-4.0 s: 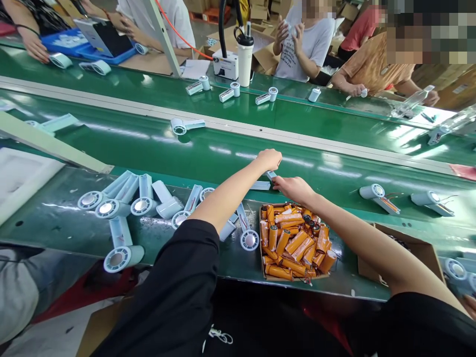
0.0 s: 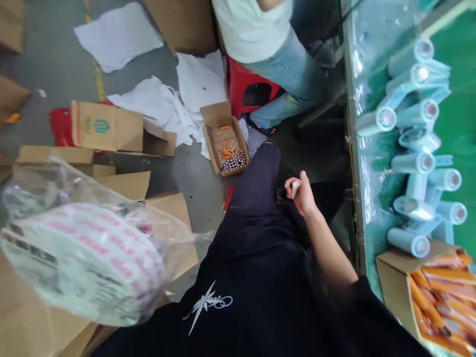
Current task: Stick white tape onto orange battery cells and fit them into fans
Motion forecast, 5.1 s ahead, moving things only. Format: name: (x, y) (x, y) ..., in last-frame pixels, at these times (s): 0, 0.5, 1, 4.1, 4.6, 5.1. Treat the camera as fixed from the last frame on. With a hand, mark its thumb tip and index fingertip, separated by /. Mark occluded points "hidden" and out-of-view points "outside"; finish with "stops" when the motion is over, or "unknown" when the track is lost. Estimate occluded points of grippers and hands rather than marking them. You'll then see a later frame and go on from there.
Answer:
white tape roll: hidden (192, 242) (224, 223) (277, 234) (214, 301) (246, 252)
clear plastic wrapper: hidden (192, 243) (221, 223) (288, 181) (90, 249) outside
orange battery cell: (295, 188) (169, 225) hidden hidden hidden hidden
right hand: (300, 175)/(286, 190) (158, 240)/(160, 217) (215, 213)/(217, 190) (305, 182)/(295, 184) (232, 309)/(217, 294) unknown

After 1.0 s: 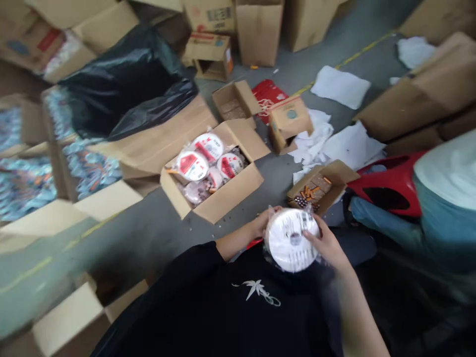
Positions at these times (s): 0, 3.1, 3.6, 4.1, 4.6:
white tape roll: (293, 239) (328, 304) (271, 288) (313, 289) (349, 290)
clear plastic wrapper: (291, 236) (375, 282) (268, 174) (111, 15) hidden
right hand: (304, 229)/(310, 214) (397, 306)/(374, 290) (285, 316)/(277, 288) unknown

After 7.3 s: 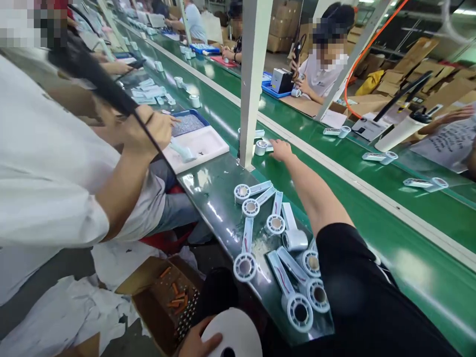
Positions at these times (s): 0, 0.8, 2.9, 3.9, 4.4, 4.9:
white tape roll: (231, 339) outside outside outside outside outside
light blue handheld fan: (263, 147) (278, 161) hidden hidden hidden hidden
right hand: (268, 153)/(266, 143) (275, 170)/(277, 164) outside outside outside outside

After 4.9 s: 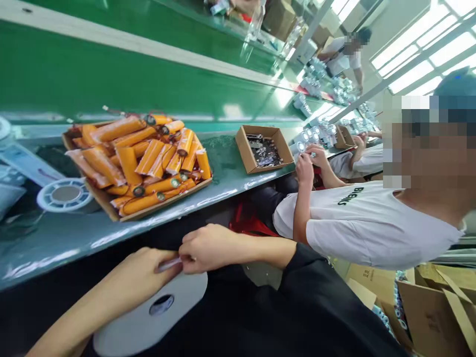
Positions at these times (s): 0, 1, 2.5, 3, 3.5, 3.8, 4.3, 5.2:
white tape roll: (155, 305) (166, 301) (159, 324) (144, 322) (157, 307) (154, 304) (151, 289) (117, 175)
orange battery cell: hidden hidden hidden hidden (133, 296) (152, 270) (292, 198) (243, 171)

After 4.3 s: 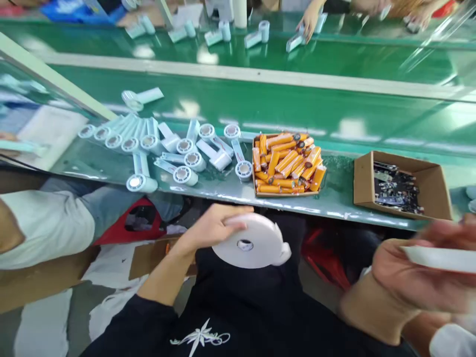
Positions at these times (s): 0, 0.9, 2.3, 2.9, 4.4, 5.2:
white tape roll: (248, 242) (263, 165) (263, 165) (245, 159) (263, 168) (286, 182)
orange battery cell: (440, 260) (353, 205) hidden (317, 108) (351, 110) (351, 110)
light blue handheld fan: (236, 132) hidden (278, 108) (314, 96) (347, 100) (347, 100)
orange battery cell: hidden hidden hidden hidden (313, 149) (471, 133)
right hand: (454, 240)/(450, 220) (366, 203)/(374, 192) (280, 117)/(277, 113) (314, 102)/(310, 107) (307, 182)/(311, 175) (439, 144)/(466, 120)

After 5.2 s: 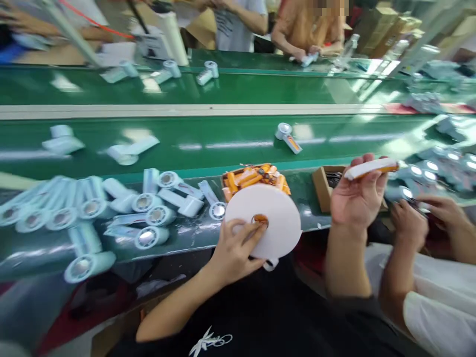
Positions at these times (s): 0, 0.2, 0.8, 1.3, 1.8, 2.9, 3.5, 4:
white tape roll: (263, 222) (256, 208) (255, 201) (255, 201) (255, 201) (255, 201) (240, 199) (227, 187)
orange battery cell: (372, 170) (314, 194) (337, 205) (311, 148) (271, 144) (267, 134) (279, 137) (279, 137)
light blue handheld fan: (130, 152) (130, 152) (206, 149) (246, 148) (251, 156) (259, 135) (267, 142) (267, 142)
left hand: (266, 254)/(269, 225) (247, 233)/(252, 202) unknown
right hand: (358, 177)/(367, 158) (314, 197)/(334, 183) (332, 210)/(336, 212) (305, 153)/(316, 154) (266, 147)/(268, 138) (290, 144)/(283, 144) (269, 262)/(262, 253) (282, 188)/(274, 183)

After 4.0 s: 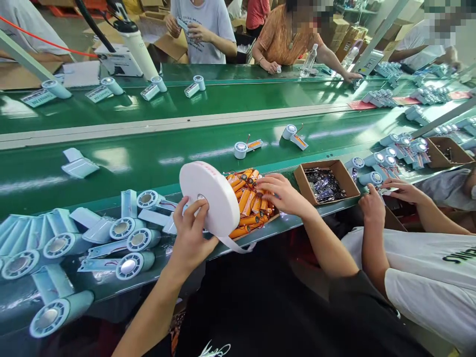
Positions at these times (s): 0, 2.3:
white tape roll: (209, 198) (245, 203)
light blue handheld fan: (79, 164) (179, 161)
left hand: (214, 225)/(211, 204) (182, 169)/(193, 161)

